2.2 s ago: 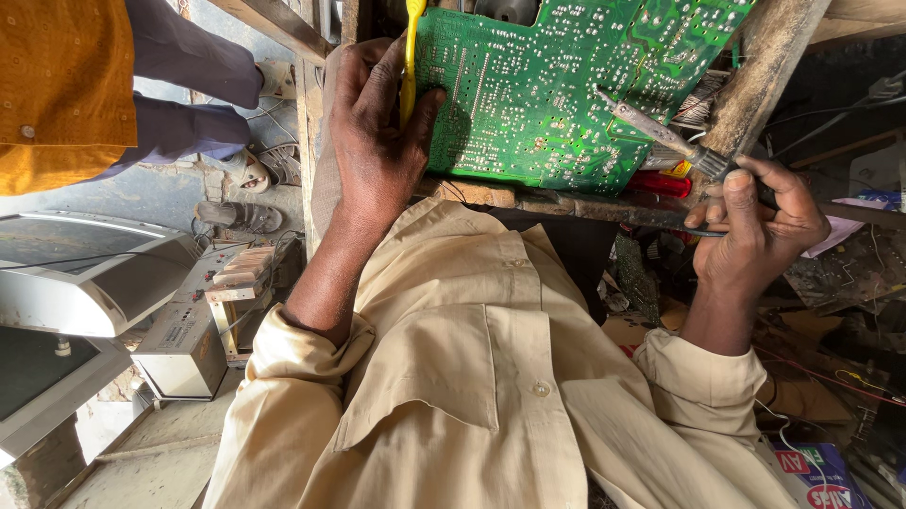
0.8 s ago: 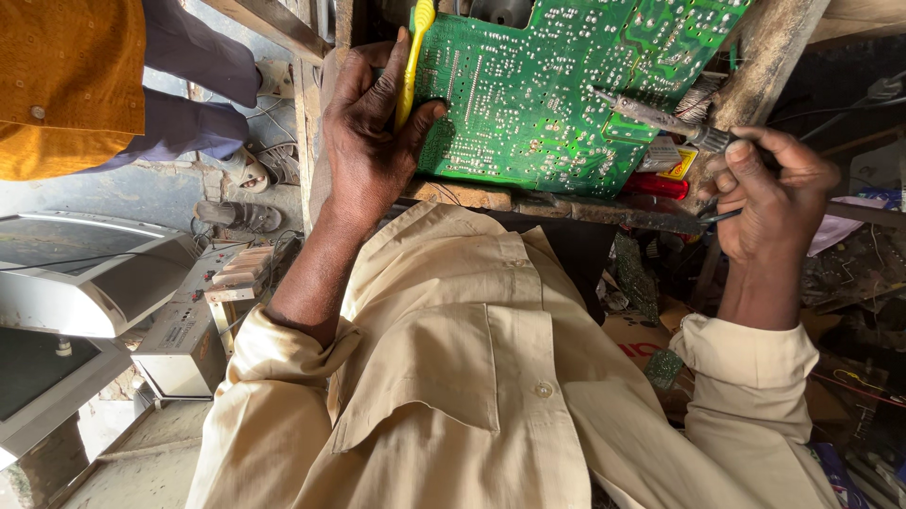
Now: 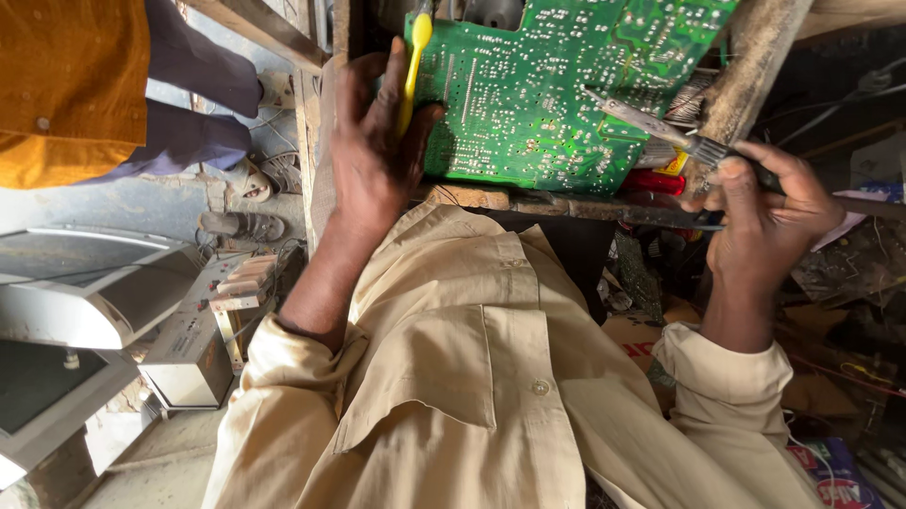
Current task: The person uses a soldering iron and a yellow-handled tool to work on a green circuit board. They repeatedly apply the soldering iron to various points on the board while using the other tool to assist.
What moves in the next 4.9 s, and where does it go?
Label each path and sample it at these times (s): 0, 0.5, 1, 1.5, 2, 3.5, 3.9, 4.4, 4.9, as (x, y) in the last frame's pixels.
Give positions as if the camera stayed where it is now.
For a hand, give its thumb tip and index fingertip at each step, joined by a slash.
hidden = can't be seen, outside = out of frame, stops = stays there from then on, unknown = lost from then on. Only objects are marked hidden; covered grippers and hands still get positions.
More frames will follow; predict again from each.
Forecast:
soldering iron: (698, 147) (696, 148) (713, 181) (763, 161) (701, 150) (705, 107) (699, 137) (699, 139) (694, 145)
yellow toothbrush: (412, 73) (542, 113) (580, 135) (581, 109) (399, 64) (402, 58) (401, 64) (435, 88) (565, 92)
left hand: (437, 109)/(396, 42) (526, 163)/(535, 92) (543, 162)/(580, 89) (532, 177)/(552, 164) (443, 99)/(389, 25) (430, 96)/(405, 31) (428, 97)/(400, 37) (464, 122)/(425, 57) (537, 142)/(564, 77)
right hand: (732, 161)/(734, 155) (731, 161)/(734, 158) (787, 200)/(788, 199) (810, 206)/(804, 201) (742, 172)/(747, 169) (748, 109)/(745, 112) (736, 148)/(742, 144) (742, 156)/(747, 153) (732, 159)/(742, 155)

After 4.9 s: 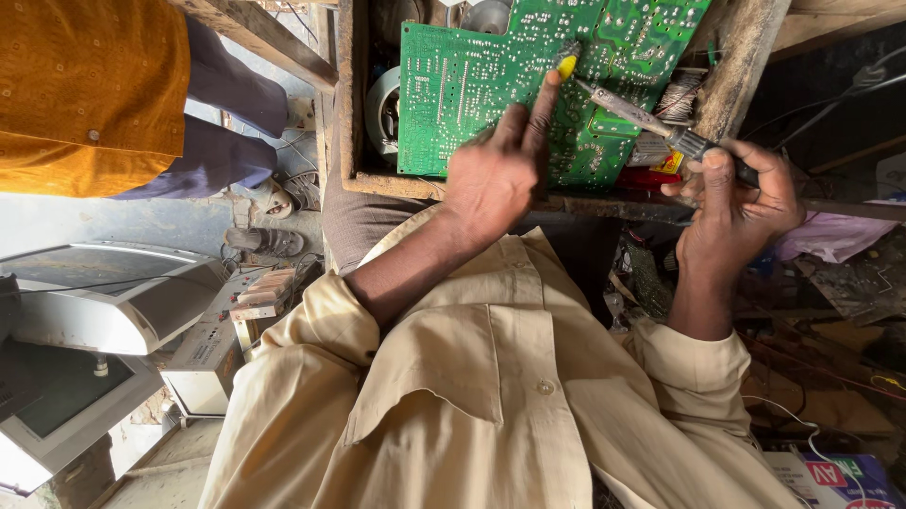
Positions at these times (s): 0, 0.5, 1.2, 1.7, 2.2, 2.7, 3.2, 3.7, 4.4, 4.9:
soldering iron: (678, 139) (795, 136) (692, 144) (678, 148) (672, 153) (622, 184) (597, 187) (670, 199) (695, 136) (685, 132)
yellow toothbrush: (548, 93) (553, 190) (547, 160) (416, 78) (470, 59) (492, 47) (542, 89) (548, 172) (396, 63) (391, 66)
left hand: (525, 143)/(544, 79) (543, 166)/(548, 171) (523, 190)/(542, 187) (442, 113)/(405, 52) (484, 95)/(460, 26) (500, 89)/(479, 23) (530, 146)/(534, 73) (512, 174)/(560, 119) (429, 93)/(380, 30) (412, 93)/(387, 44)
right hand: (715, 150)/(725, 146) (812, 180)/(812, 172) (737, 166)/(739, 162) (716, 168)/(719, 165) (702, 175)/(709, 168) (631, 215)/(649, 205) (589, 215)/(618, 214) (670, 232)/(683, 232) (741, 152)/(740, 149) (728, 146)/(725, 145)

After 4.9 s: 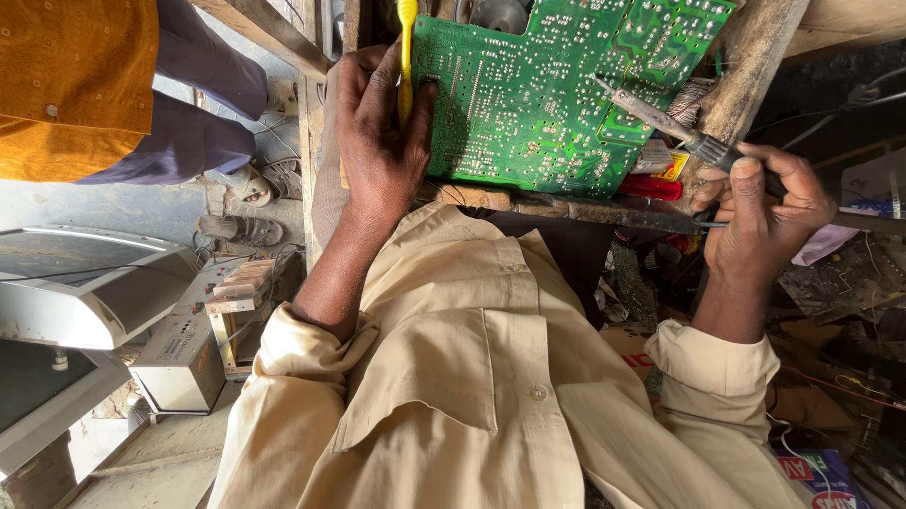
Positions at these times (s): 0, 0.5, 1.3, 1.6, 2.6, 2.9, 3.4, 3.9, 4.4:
soldering iron: (698, 143) (706, 129) (711, 90) (712, 115) (700, 134) (698, 137) (696, 139) (886, 151) (715, 158)
yellow toothbrush: (406, 59) (411, 62) (414, 62) (420, 61) (522, 106) (561, 95) (568, 93) (556, 82) (568, 169)
left hand: (426, 89)/(404, 36) (443, 103)/(414, 35) (443, 99)/(409, 32) (449, 100)/(413, 31) (491, 165)/(503, 83) (516, 148)/(550, 85) (533, 148)/(568, 80) (521, 174)/(535, 163) (550, 203)/(560, 171)
right hand: (741, 159)/(736, 158) (752, 129)/(746, 131) (755, 85)/(746, 90) (756, 108)/(747, 113) (743, 144)/(741, 149) (741, 145)/(737, 150) (737, 147)/(733, 156) (902, 198)/(871, 192) (766, 177)/(755, 177)

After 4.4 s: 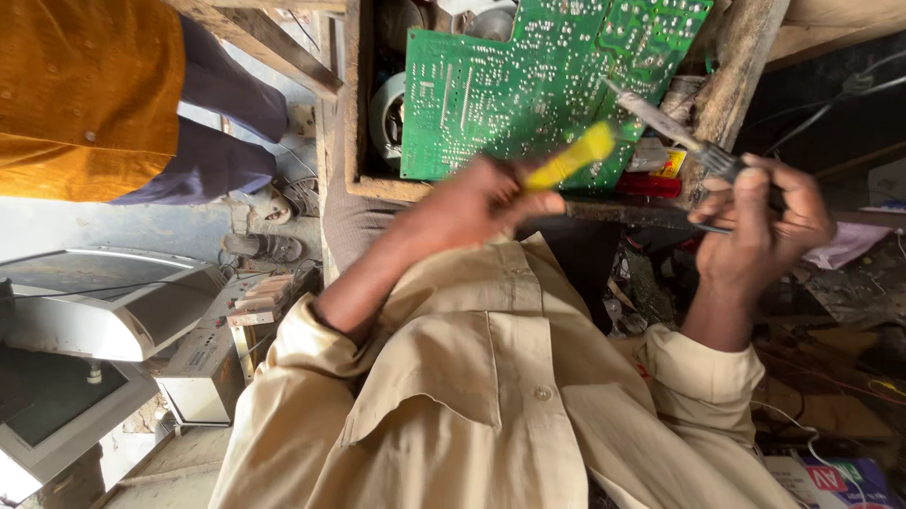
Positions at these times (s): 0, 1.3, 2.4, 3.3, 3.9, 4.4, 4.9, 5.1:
soldering iron: (704, 153) (675, 144) (676, 137) (767, 139) (694, 154) (684, 155) (676, 153) (675, 153)
yellow toothbrush: (558, 168) (477, 84) (561, 93) (583, 154) (463, 86) (459, 88) (446, 88) (392, 68)
left hand: (540, 202)/(551, 171) (483, 131)/(465, 64) (527, 155)/(550, 92) (514, 167)/(535, 149) (465, 130)/(451, 76) (461, 132)/(443, 80) (450, 131)/(426, 83) (413, 116)/(376, 68)
right hand: (754, 169)/(744, 170) (721, 164)/(716, 163) (711, 146)/(715, 142) (817, 184)/(805, 175) (739, 174)/(738, 168) (728, 173)/(728, 168) (718, 171)/(721, 167) (713, 171)/(715, 169)

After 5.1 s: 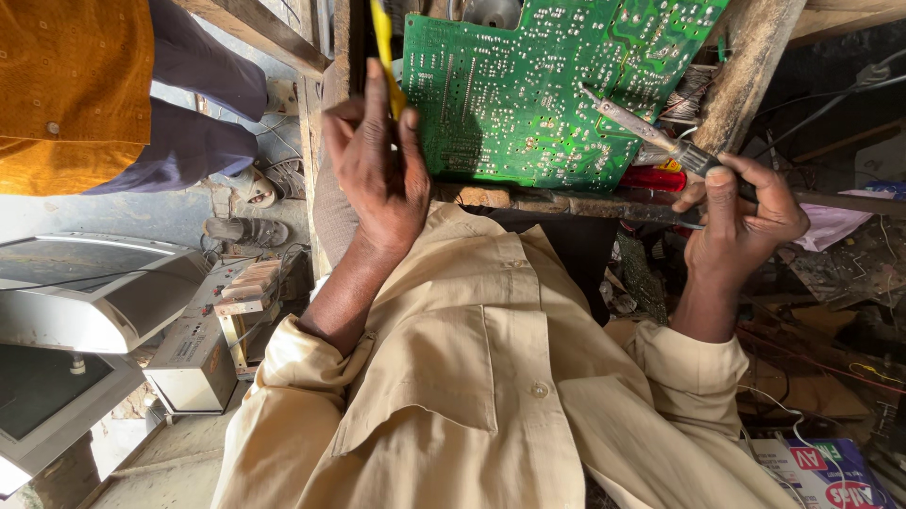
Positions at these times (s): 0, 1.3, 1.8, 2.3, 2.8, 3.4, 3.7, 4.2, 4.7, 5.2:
soldering iron: (679, 151) (679, 153) (797, 156) (702, 162) (681, 161) (682, 156) (690, 147) (691, 143) (704, 149) (699, 155)
yellow toothbrush: (386, 64) (558, 97) (559, 99) (542, 136) (415, 69) (392, 69) (390, 68) (440, 88) (549, 124) (513, 135)
left hand: (408, 114)/(369, 65) (516, 157)/(544, 102) (504, 172)/(552, 121) (506, 175)/(526, 138) (423, 119)/(398, 67) (406, 109)/(381, 64) (407, 113)/(380, 67) (448, 141)/(429, 94) (503, 188)/(521, 156) (490, 186)/(499, 156)
right hand: (719, 170)/(720, 167) (711, 165)/(716, 160) (827, 199)/(818, 184) (747, 185)/(743, 179) (722, 180)/(723, 175) (719, 168)/(723, 164) (723, 158)/(727, 151) (723, 155)/(733, 145) (764, 165)/(760, 159) (746, 173)/(742, 170)

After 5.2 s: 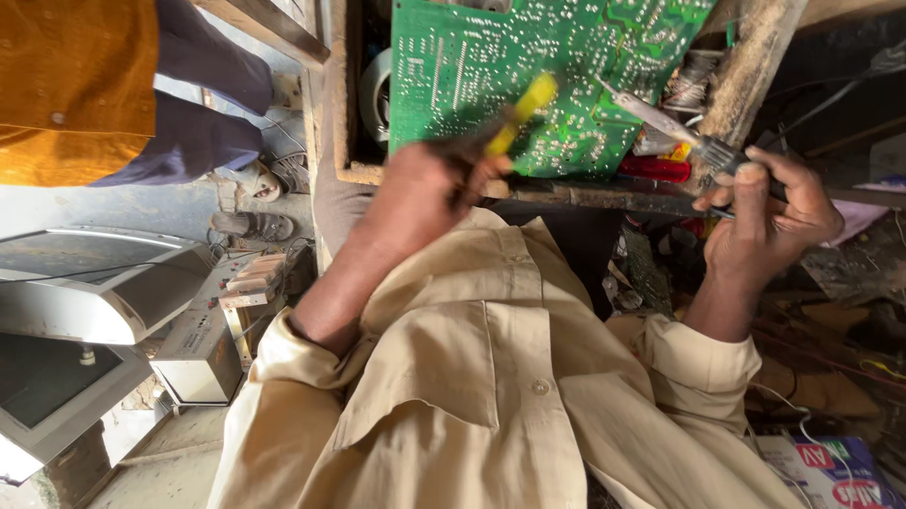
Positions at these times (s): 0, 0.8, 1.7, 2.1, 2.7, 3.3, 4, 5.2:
soldering iron: (704, 147) (693, 148) (699, 136) (691, 138) (692, 148) (747, 150) (709, 137) (719, 118)
yellow toothbrush: (512, 126) (395, 58) (401, 62) (450, 77) (569, 108) (564, 165) (396, 63) (389, 55)
left hand: (488, 178)/(498, 147) (412, 101)/(385, 54) (413, 106)/(392, 58) (456, 128)/(437, 77) (518, 164)/(553, 106) (511, 191)/(518, 200) (411, 113)/(384, 61) (402, 104)/(373, 52)
right hand: (752, 166)/(748, 163) (737, 164)/(745, 157) (741, 146)/(753, 136) (730, 148)/(744, 141) (737, 165)/(738, 161) (798, 181)/(798, 169) (760, 156)/(761, 150) (767, 124)/(775, 119)

